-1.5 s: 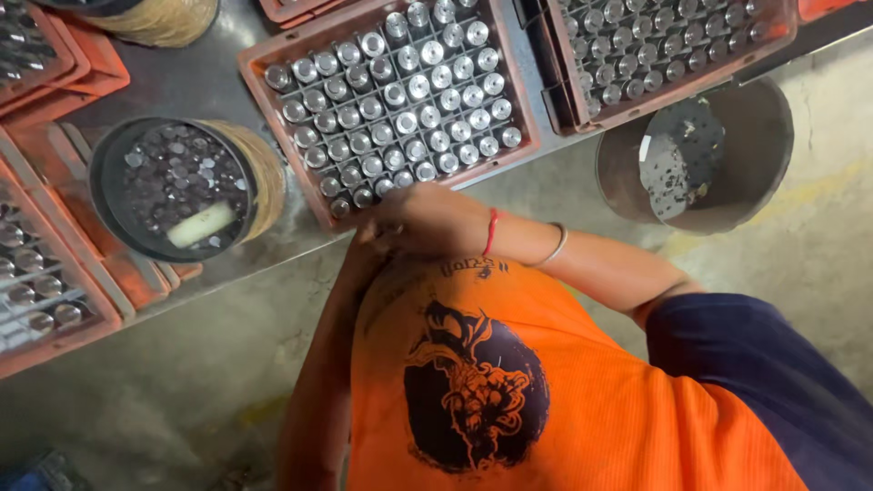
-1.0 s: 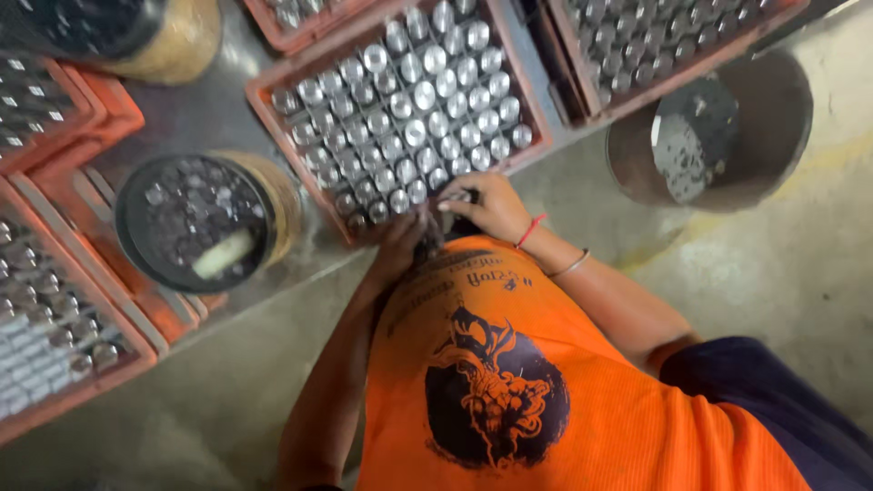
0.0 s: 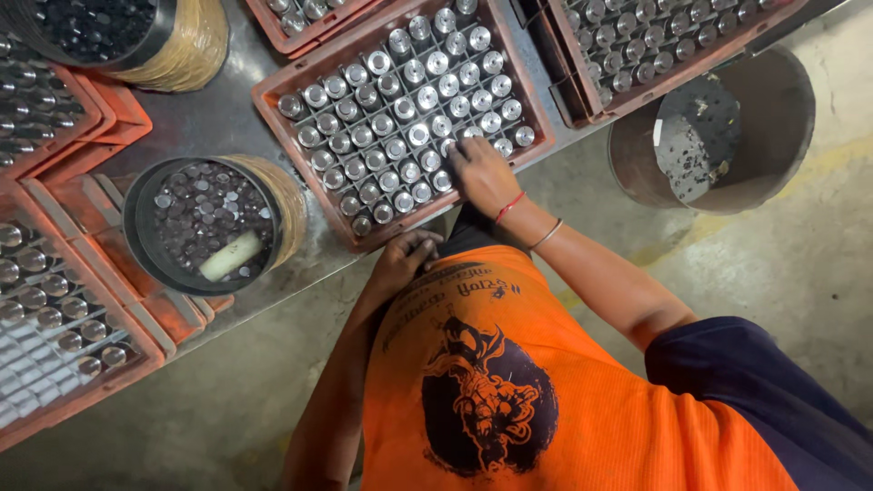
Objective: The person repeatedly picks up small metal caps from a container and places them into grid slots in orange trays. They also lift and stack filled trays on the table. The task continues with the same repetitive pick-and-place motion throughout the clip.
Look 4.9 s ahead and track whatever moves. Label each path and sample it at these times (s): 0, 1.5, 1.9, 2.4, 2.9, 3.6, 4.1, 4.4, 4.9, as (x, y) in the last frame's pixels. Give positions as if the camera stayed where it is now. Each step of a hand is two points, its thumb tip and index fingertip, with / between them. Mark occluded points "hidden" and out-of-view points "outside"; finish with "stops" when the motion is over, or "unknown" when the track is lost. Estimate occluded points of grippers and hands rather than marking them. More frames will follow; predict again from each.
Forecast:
handful of small dark metal caps: (424, 255) (407, 262) (400, 252) hidden hidden (398, 260) (394, 254) (383, 229) (397, 216)
left hand: (433, 242)/(443, 241) (407, 244)/(406, 232) (400, 241)/(399, 220) (408, 234)/(427, 250) (387, 216)/(396, 213) (398, 253)/(410, 250) (396, 241)/(405, 231) (376, 219)/(374, 197) (391, 203)/(381, 171)
right hand: (460, 169)/(453, 147) (424, 158)/(420, 135) (403, 254)/(384, 235) (408, 77)/(419, 69) (415, 123)/(398, 90) (369, 42)/(375, 33) (381, 52)/(369, 30) (374, 233)/(355, 208) (394, 218)/(363, 194)

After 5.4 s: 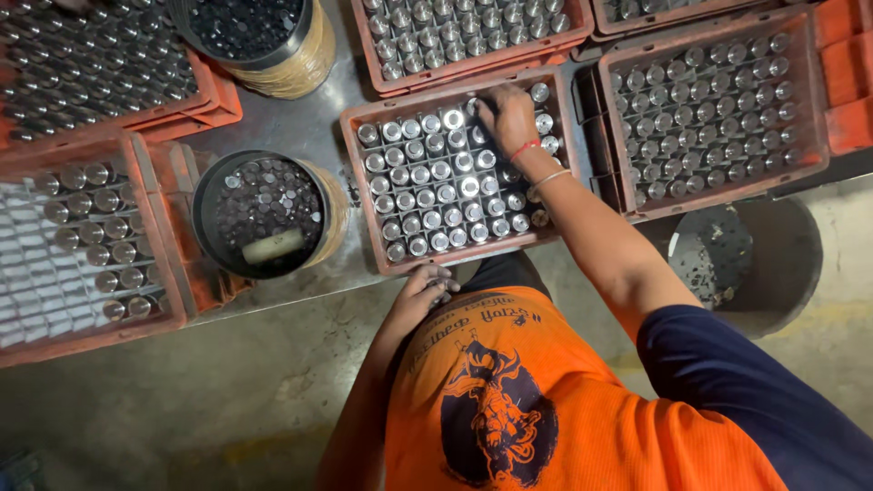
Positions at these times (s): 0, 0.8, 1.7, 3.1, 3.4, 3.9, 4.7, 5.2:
handful of small dark metal caps: (445, 289) hidden hidden hidden hidden hidden hidden (424, 281)
left hand: (446, 283)/(452, 273) (438, 279)/(435, 276) (490, 295)/(496, 295) (490, 251)/(477, 248) (463, 269)/(470, 268) (446, 255)/(449, 241) (442, 253)/(447, 244) (428, 265)/(433, 258)
right hand: (469, 96)/(471, 82) (450, 202)/(446, 177) (537, 98)/(544, 90) (506, 184)/(508, 185) (530, 117)/(527, 108) (505, 142)/(504, 131) (502, 138)/(511, 136) (489, 137)/(500, 136)

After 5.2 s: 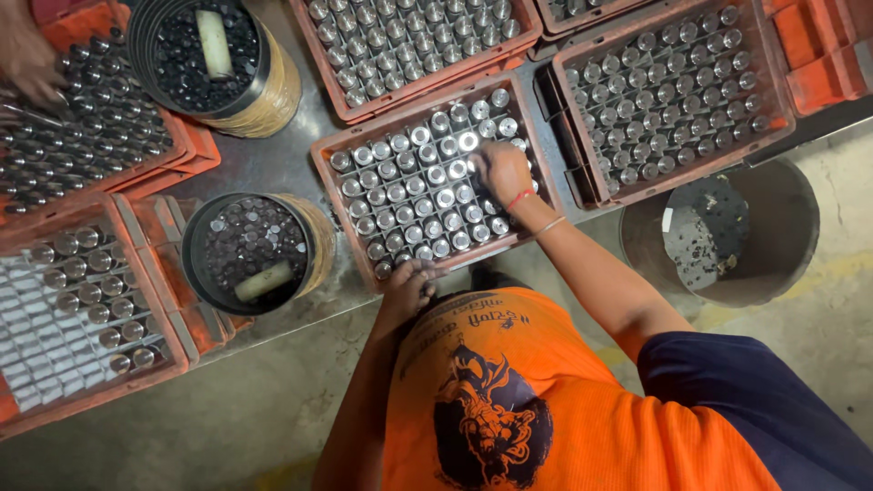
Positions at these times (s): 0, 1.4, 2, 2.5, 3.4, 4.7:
handful of small dark metal caps: (427, 288) (439, 290) hidden hidden hidden (463, 315)
left hand: (428, 272)/(431, 266) (446, 277)/(454, 270) (437, 265)/(440, 261) (440, 260)/(442, 254) (469, 276)/(478, 260) (466, 300)/(470, 280)
right hand: (464, 152)/(474, 150) (488, 176)/(492, 169) (495, 204)/(485, 179) (484, 201)/(484, 189) (489, 212)/(497, 209) (484, 272)/(486, 262)

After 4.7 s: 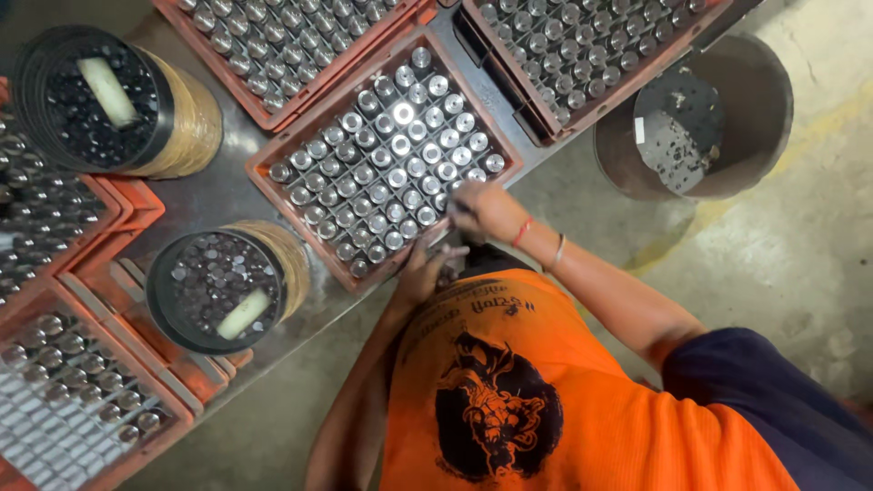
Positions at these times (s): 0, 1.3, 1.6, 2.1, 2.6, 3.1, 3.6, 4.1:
left hand: (446, 251)/(445, 230) (560, 246)/(540, 224) (770, 331)/(777, 302) (557, 323)/(550, 310) (216, 223)/(217, 232) (253, 253)/(235, 247) (259, 252)/(247, 251) (225, 263)/(233, 266)
right hand: (453, 216)/(453, 206) (492, 181)/(504, 171) (497, 184)/(498, 176) (484, 164)/(481, 165) (463, 178)/(467, 157) (466, 153)/(467, 144) (464, 157)/(464, 149) (460, 161)/(465, 149)

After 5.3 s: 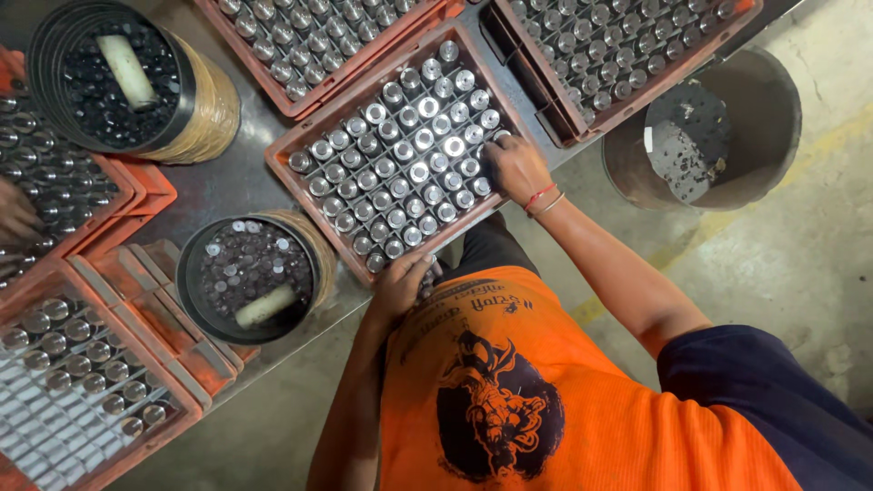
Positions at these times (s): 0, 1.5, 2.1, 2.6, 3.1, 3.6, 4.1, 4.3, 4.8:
handful of small dark metal caps: (426, 281) (439, 269) (441, 258) (425, 235) (422, 256) (415, 233) (431, 259) (428, 267) (418, 243)
left hand: (427, 255)/(436, 271) (450, 262)/(456, 258) (444, 241)/(450, 234) (432, 224)/(424, 229) (418, 234)/(426, 238) (419, 218)/(413, 220) (427, 245)/(435, 242) (424, 247)/(427, 247) (417, 234)/(410, 235)
right hand: (493, 160)/(484, 147) (483, 139)/(474, 126) (482, 149)/(469, 129) (443, 221)/(432, 207) (462, 119)/(454, 98) (420, 223)/(417, 226) (433, 74)/(438, 67) (441, 86)/(432, 67) (423, 246)/(408, 228)

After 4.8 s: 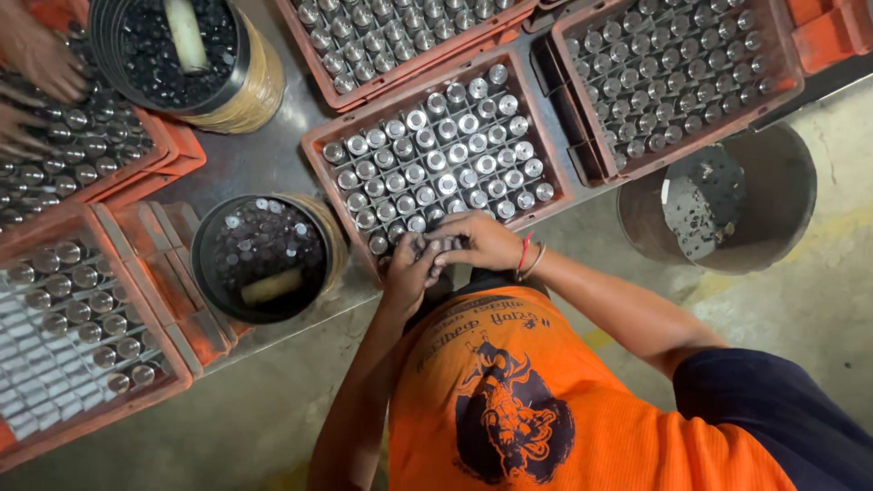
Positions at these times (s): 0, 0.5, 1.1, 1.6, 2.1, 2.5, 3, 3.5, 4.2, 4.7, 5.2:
handful of small dark metal caps: (432, 255) hidden hidden (414, 255) (423, 245) (442, 288) (452, 284) (436, 283) (443, 253) (423, 268) (429, 261)
left hand: (434, 246)/(427, 246) (424, 309)/(435, 304) outside/(528, 474) (435, 237)/(427, 252) (429, 230)/(438, 240) (435, 274)/(446, 271) (454, 271)/(458, 272) (430, 260)/(437, 270) (438, 231)/(448, 242) (419, 241)/(428, 254) (425, 237)/(425, 221)
right hand: (441, 262)/(429, 241) (468, 77)/(473, 75) (481, 105)/(472, 73) (450, 163)/(443, 136) (447, 219)/(441, 213) (505, 63)/(506, 59) (495, 68)/(496, 67) (503, 98)/(503, 48) (459, 241)/(449, 221) (506, 102)/(507, 94) (473, 152)/(476, 134)

